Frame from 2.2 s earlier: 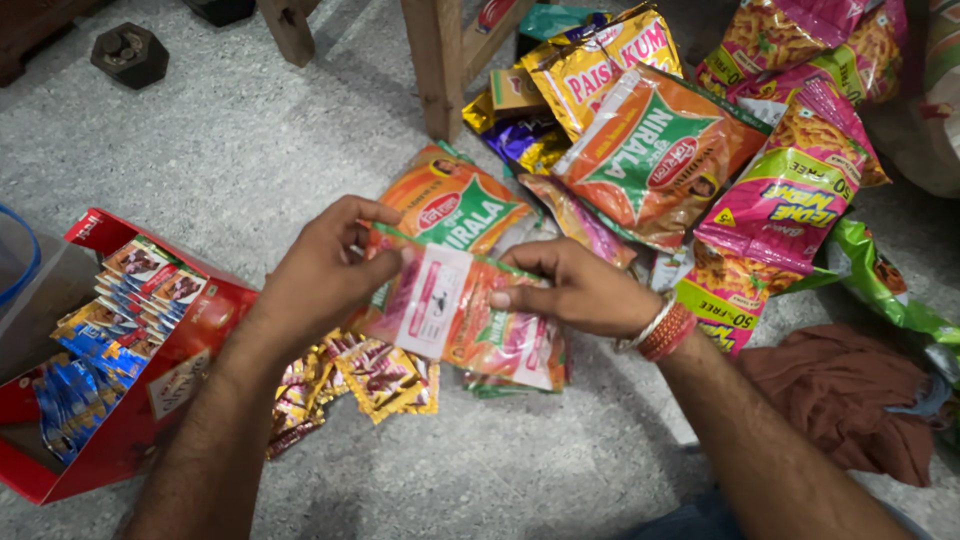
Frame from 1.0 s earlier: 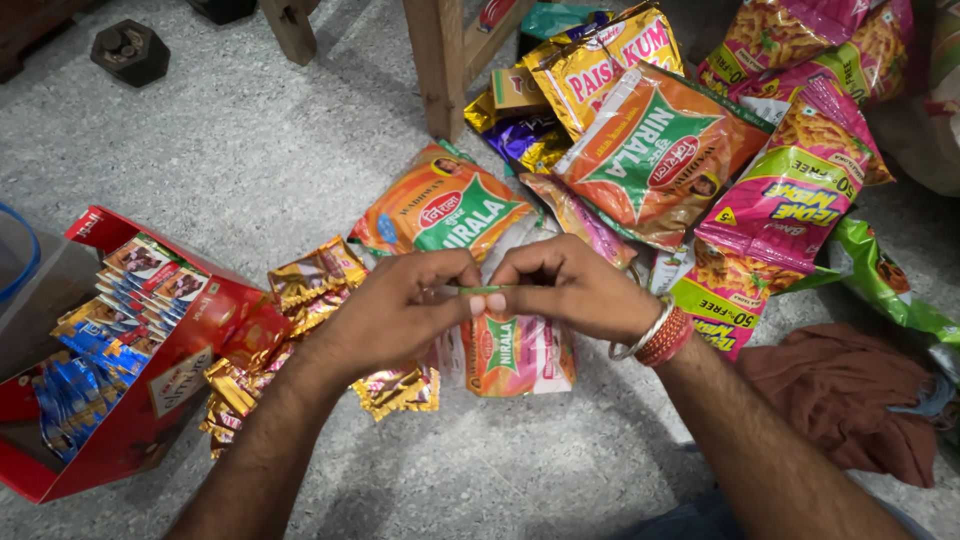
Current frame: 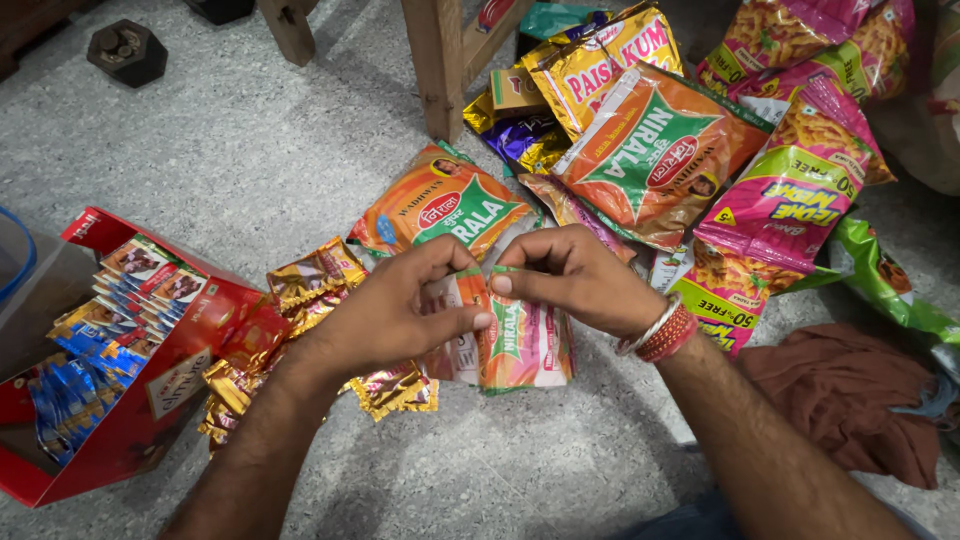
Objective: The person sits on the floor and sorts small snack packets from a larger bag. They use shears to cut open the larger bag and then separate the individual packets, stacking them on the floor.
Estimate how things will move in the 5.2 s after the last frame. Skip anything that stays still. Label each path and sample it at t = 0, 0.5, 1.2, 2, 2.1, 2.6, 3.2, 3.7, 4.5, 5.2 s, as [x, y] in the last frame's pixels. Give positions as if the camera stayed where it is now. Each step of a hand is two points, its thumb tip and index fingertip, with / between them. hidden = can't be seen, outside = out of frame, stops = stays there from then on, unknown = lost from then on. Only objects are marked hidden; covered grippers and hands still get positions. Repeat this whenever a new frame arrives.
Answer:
small orange Nirala sachet: [449, 345] [447, 319] [460, 299] [457, 313] [458, 312] [458, 310] [462, 307] [454, 308] [416, 284] [453, 318]
folded strip of Nirala sachets: [523, 339] [513, 340] [515, 338] [517, 339] [518, 341] [520, 335] [520, 329] [526, 323] [538, 318] [531, 334]
left hand: [485, 320]/[470, 289] [472, 326]/[476, 279] [469, 315]/[467, 277] [468, 334]/[469, 323] [464, 331]/[466, 324] [462, 322]/[467, 308] [461, 312]/[468, 300] [462, 296]/[453, 291] [423, 263]/[410, 255] [474, 269]/[450, 241]
right hand: [501, 284]/[502, 295] [489, 342]/[494, 320] [494, 322]/[502, 316] [496, 339]/[504, 327] [496, 337]/[504, 326] [499, 326]/[500, 322] [504, 317]/[519, 319] [516, 304]/[529, 305] [527, 298]/[539, 295] [487, 291]/[475, 275]

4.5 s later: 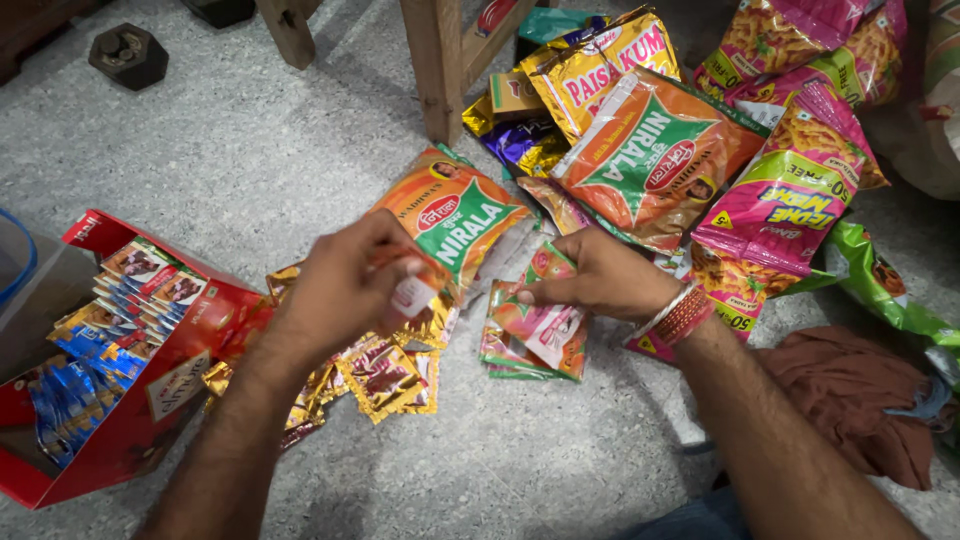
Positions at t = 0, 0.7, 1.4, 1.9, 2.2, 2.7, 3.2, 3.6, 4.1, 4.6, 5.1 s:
small orange Nirala sachet: [415, 288] [453, 321] [513, 290] [546, 255] [535, 259] [531, 232] [527, 241] [514, 245] [510, 241] [497, 254] hidden
left hand: [422, 267]/[410, 259] [473, 272]/[449, 245] [465, 285]/[465, 254] [458, 303]/[469, 232] [445, 294]/[450, 221] [452, 301]/[463, 246] [458, 294]/[461, 243] [464, 299]/[465, 251] [466, 304]/[463, 256] [469, 311]/[468, 258] [472, 309]/[470, 259]
right hand: [526, 301]/[538, 298] [486, 294]/[474, 279] [540, 268]/[531, 260] [582, 241]/[575, 237] [572, 245]/[566, 238] [561, 245]/[547, 223] [556, 249]/[556, 222] [546, 256]/[541, 239] [540, 254]/[538, 237] [520, 255]/[515, 237] [501, 257]/[487, 228]

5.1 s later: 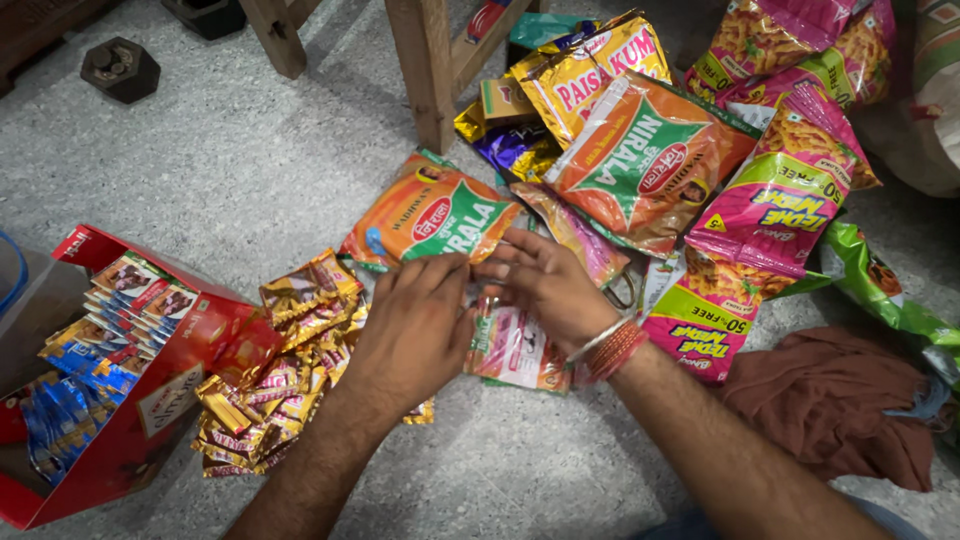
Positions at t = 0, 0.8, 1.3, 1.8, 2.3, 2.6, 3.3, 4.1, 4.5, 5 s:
folded strip of Nirala sachets: [519, 345] [523, 343] [524, 344] [533, 354] [532, 349] [525, 349] [529, 350] [495, 312] [484, 306] [498, 308]
left hand: [466, 319]/[464, 269] [473, 332]/[471, 308] [475, 354]/[466, 322] [530, 362]/[505, 298] [508, 330]/[491, 309] [485, 342]/[479, 313] [486, 341]/[482, 289] [433, 273]/[434, 226] [391, 256]/[397, 212] [390, 263]/[394, 248]
right hand: [495, 265]/[481, 236] [533, 330]/[545, 301] [529, 311]/[544, 308] [512, 290]/[507, 294] [516, 278]/[502, 285] [509, 289]/[520, 303] [512, 317]/[517, 304] [509, 333]/[491, 310] [508, 311]/[506, 303] [508, 295]/[538, 292]

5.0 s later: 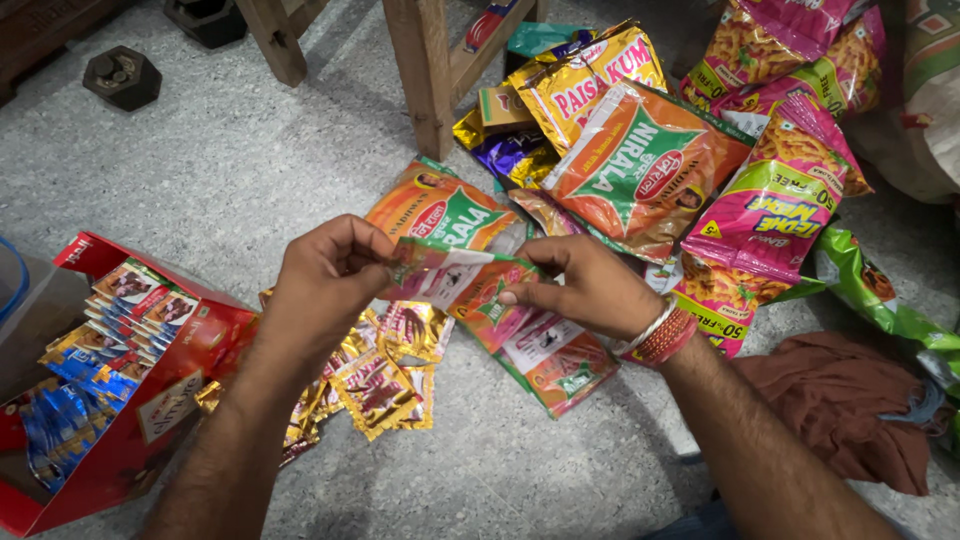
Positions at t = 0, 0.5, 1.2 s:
left hand: [390, 269]/[393, 255] [418, 274]/[417, 255] [410, 294]/[410, 281]
right hand: [505, 301]/[535, 298] [503, 308]/[520, 295] [512, 320]/[525, 299]

